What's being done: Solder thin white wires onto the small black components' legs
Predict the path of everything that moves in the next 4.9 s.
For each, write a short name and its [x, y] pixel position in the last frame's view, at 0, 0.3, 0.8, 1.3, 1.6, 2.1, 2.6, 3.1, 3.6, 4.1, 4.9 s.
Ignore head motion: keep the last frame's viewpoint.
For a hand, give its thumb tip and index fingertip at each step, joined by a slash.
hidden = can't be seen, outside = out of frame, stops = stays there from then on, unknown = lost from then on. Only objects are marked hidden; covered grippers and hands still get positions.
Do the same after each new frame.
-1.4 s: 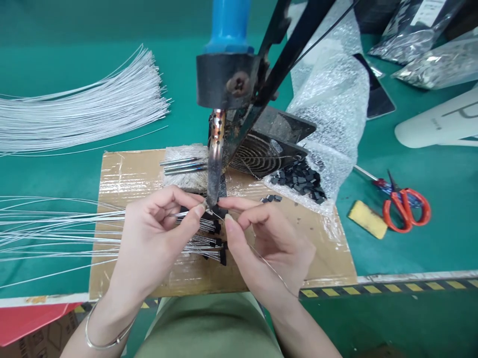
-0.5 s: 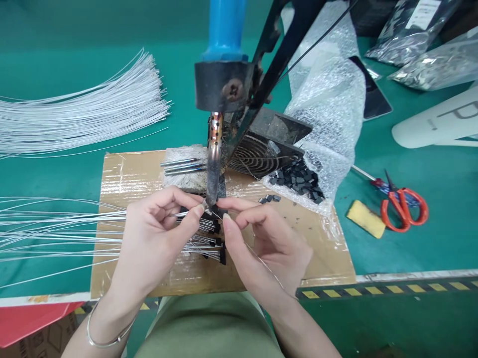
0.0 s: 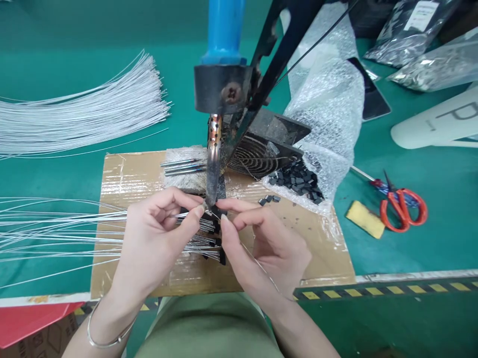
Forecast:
solder wire: [258, 263] [256, 263] [255, 263] [256, 264] [255, 264] [254, 264] [254, 264] [254, 264] [252, 264] [256, 245] [257, 259]
right hand: [224, 223]/[228, 236] [222, 224]/[226, 234] [222, 223]/[225, 235] [222, 224]/[225, 235] [221, 224]/[224, 233] [222, 223]/[223, 233] [222, 223]/[223, 232] [221, 223]/[223, 231] [220, 222]/[220, 230] [255, 211]/[241, 211] [229, 228]/[236, 244]

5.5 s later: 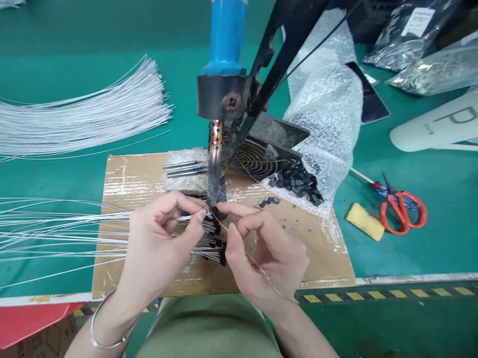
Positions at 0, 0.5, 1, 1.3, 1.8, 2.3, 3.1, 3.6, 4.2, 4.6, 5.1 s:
bunch of thin white wires: hidden hidden hidden hidden hidden hidden hidden hidden hidden [12, 123] outside
solder wire: [254, 262] [253, 261] [253, 262] [254, 261] [252, 261] [252, 262] [253, 262] [292, 236] [311, 242] [313, 243] [323, 262]
small black component: [214, 212] [214, 212] [214, 212] [214, 213] [214, 213] [214, 213] [214, 214] [210, 211] [208, 202] stops
left hand: [206, 213]/[205, 218] [206, 214]/[204, 220] [206, 213]/[205, 219] [205, 214]/[205, 220] [205, 214]/[205, 219] [206, 215]/[205, 221] [206, 215]/[204, 221] [202, 233]/[209, 224] [118, 140]/[125, 145] [98, 120]/[98, 125] [99, 211]/[91, 220]
right hand: [229, 230]/[235, 247] [228, 229]/[233, 246] [228, 230]/[233, 246] [227, 230]/[233, 245] [226, 229]/[232, 243] [225, 229]/[231, 243] [225, 228]/[229, 243] [272, 209]/[276, 221] [288, 204]/[290, 217] [287, 203]/[289, 216] [303, 219]/[286, 231]

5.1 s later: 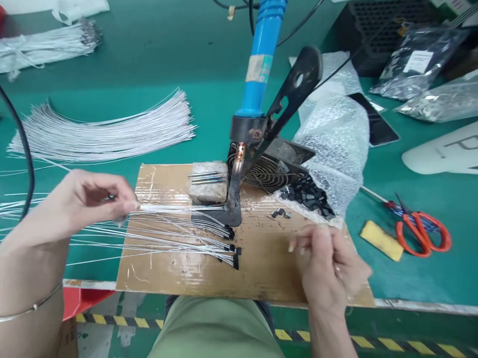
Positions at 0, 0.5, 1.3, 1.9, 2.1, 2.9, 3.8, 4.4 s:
bunch of thin white wires: [86, 180] [122, 224] [146, 231] [151, 229] stops
solder wire: [334, 266] [280, 278] [279, 259] [275, 260] [274, 258] [275, 256] [277, 255] [278, 254]
left hand: [142, 204]/[135, 211] [176, 243]/[170, 256] [224, 240]/[220, 251] [226, 237]/[222, 250] [225, 237]/[222, 250] [227, 241]/[222, 256] [224, 239]/[224, 251] [223, 240]/[223, 251]
right hand: [314, 226]/[299, 238] [231, 254]/[240, 272] [257, 234]/[243, 246] [234, 240]/[228, 239] [234, 242]/[230, 241] [238, 244]/[232, 247] [238, 239]/[232, 245] [238, 238]/[233, 243]

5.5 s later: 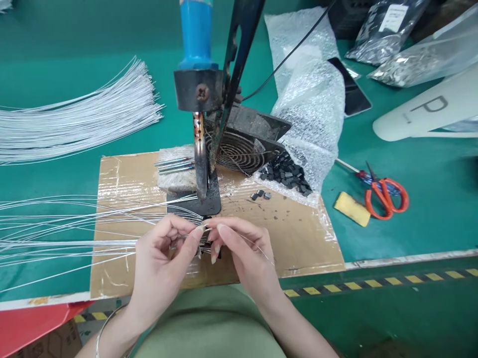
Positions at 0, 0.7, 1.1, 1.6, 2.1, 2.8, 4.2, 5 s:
bunch of thin white wires: [108, 244] [109, 242] [109, 242] [108, 243] [111, 242] [109, 242] [112, 239] [111, 229]
solder wire: [252, 244] [253, 245] [260, 243] [258, 242] [250, 249] [291, 235] [258, 245] [252, 240]
small black component: hidden hidden hidden hidden [255, 196] [250, 199] [210, 226] [207, 216]
left hand: [200, 229]/[199, 238] [199, 231]/[198, 238] [199, 238]/[200, 245] [199, 233]/[198, 240] [200, 230]/[199, 237] [197, 228]/[198, 231] [203, 231]/[206, 238] [204, 217]/[203, 224]
right hand: [219, 229]/[207, 226] [210, 232]/[209, 236] [213, 235]/[215, 242] [215, 231]/[211, 235] [215, 231]/[210, 231] [258, 199]/[260, 200] [214, 224]/[207, 221] [246, 223]/[249, 245]

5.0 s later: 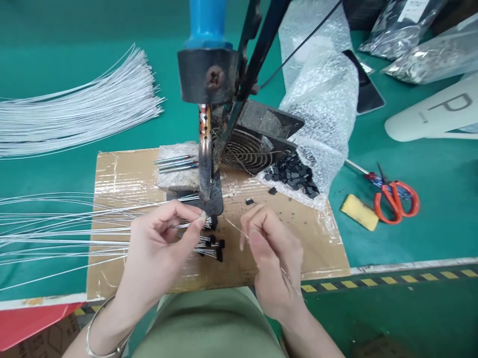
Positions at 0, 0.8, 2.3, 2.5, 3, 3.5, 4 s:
bunch of thin white wires: [106, 233] [104, 213] [100, 212] stops
solder wire: [258, 246] [252, 244] [253, 246] [253, 247] [253, 250] [255, 253] [254, 255]
small black component: [210, 221] [205, 205] stops
left hand: [206, 220]/[204, 227] [200, 208]/[197, 214] stops
right hand: [251, 228]/[253, 251] [221, 220]/[232, 233] [221, 220]/[232, 234] [221, 221]/[232, 233] [220, 222]/[229, 235] [220, 222]/[227, 234] [219, 222]/[225, 234]

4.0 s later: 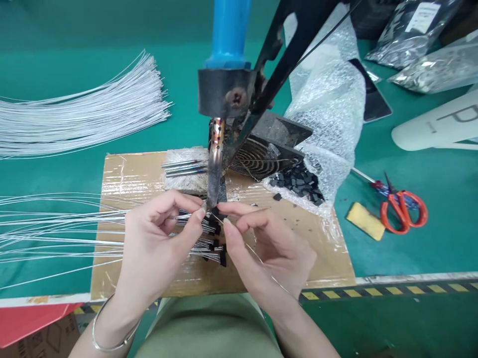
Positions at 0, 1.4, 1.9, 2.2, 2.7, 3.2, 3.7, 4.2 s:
solder wire: [261, 263] [255, 263] [253, 264] stops
right hand: [226, 227]/[232, 240] [221, 228]/[227, 239] [221, 229]/[224, 236] stops

